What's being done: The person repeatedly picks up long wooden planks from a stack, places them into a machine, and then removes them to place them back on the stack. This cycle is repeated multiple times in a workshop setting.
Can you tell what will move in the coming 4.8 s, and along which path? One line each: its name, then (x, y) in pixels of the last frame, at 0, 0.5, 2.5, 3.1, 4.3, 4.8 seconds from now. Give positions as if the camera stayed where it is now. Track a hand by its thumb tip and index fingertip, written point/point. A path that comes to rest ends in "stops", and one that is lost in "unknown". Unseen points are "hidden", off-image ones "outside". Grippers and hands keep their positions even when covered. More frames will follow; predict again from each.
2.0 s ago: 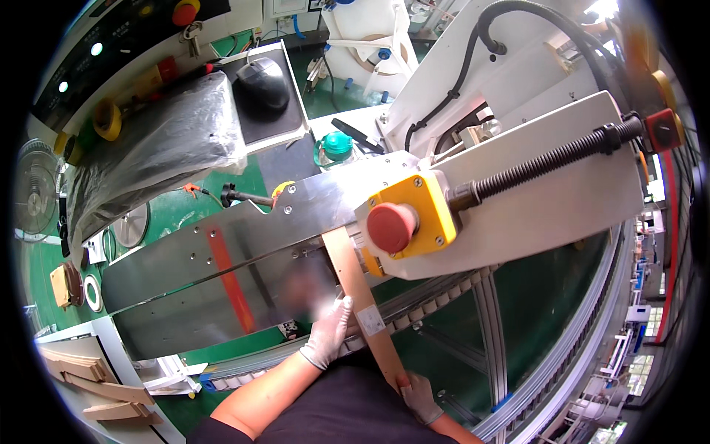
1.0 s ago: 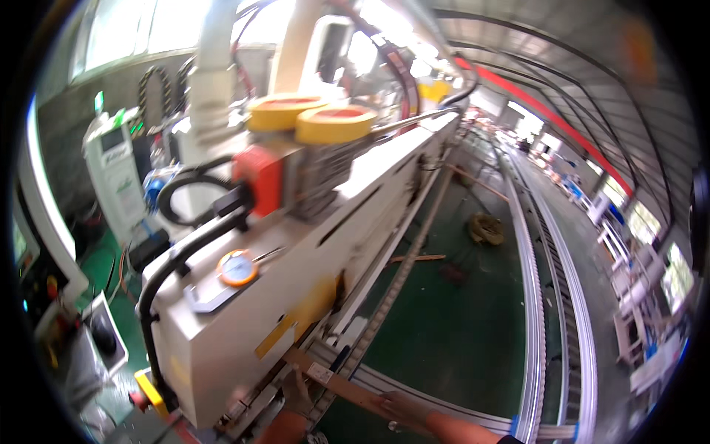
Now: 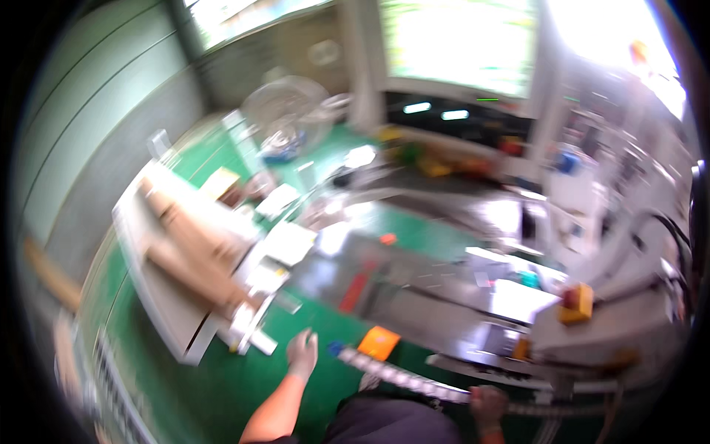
long wooden plank with white label: (194, 284) (173, 300) (447, 385) (466, 386) (552, 422) outside
left hand: (313, 339)/(311, 335) (222, 332)/(230, 332) (450, 363)/(444, 373) (461, 368)/(458, 381) (567, 369)/(562, 383) (508, 384)/(501, 385)
right hand: (470, 391)/(477, 397) (476, 377)/(482, 382) outside outside outside (539, 408)/(545, 406)

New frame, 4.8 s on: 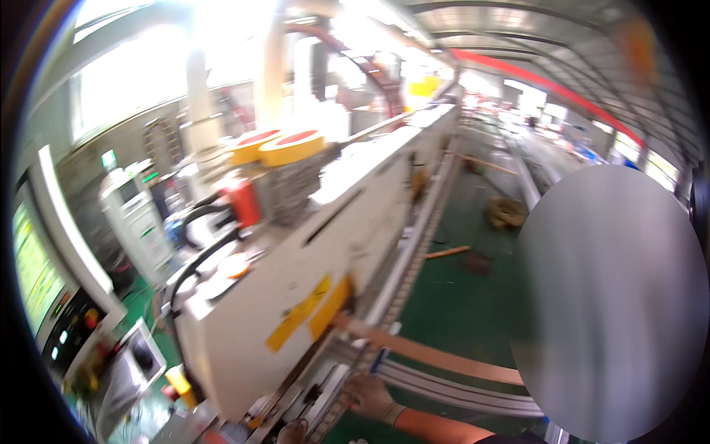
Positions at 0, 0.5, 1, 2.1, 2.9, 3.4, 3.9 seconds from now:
left hand: (308, 422)/(311, 425) outside unknown
right hand: (347, 405)/(352, 395) outside outside unknown

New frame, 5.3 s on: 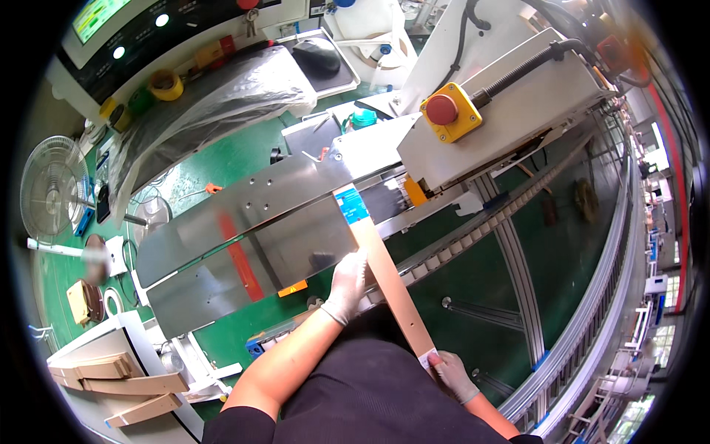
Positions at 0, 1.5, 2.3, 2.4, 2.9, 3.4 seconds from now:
long wooden plank with blue sticker: (385, 277) (388, 279) (397, 260) (401, 257) (448, 256) (497, 238)
left hand: (367, 256)/(366, 264) (367, 249)/(385, 246) (384, 245)/(393, 256) (388, 244)/(397, 256) (432, 222)/(439, 225) (477, 185)/(481, 194)
right hand: (429, 356)/(429, 362) (444, 353)/(439, 359) (443, 337)/(445, 345) (447, 335)/(448, 343) (479, 308)/(478, 322) (510, 277)/(507, 279)

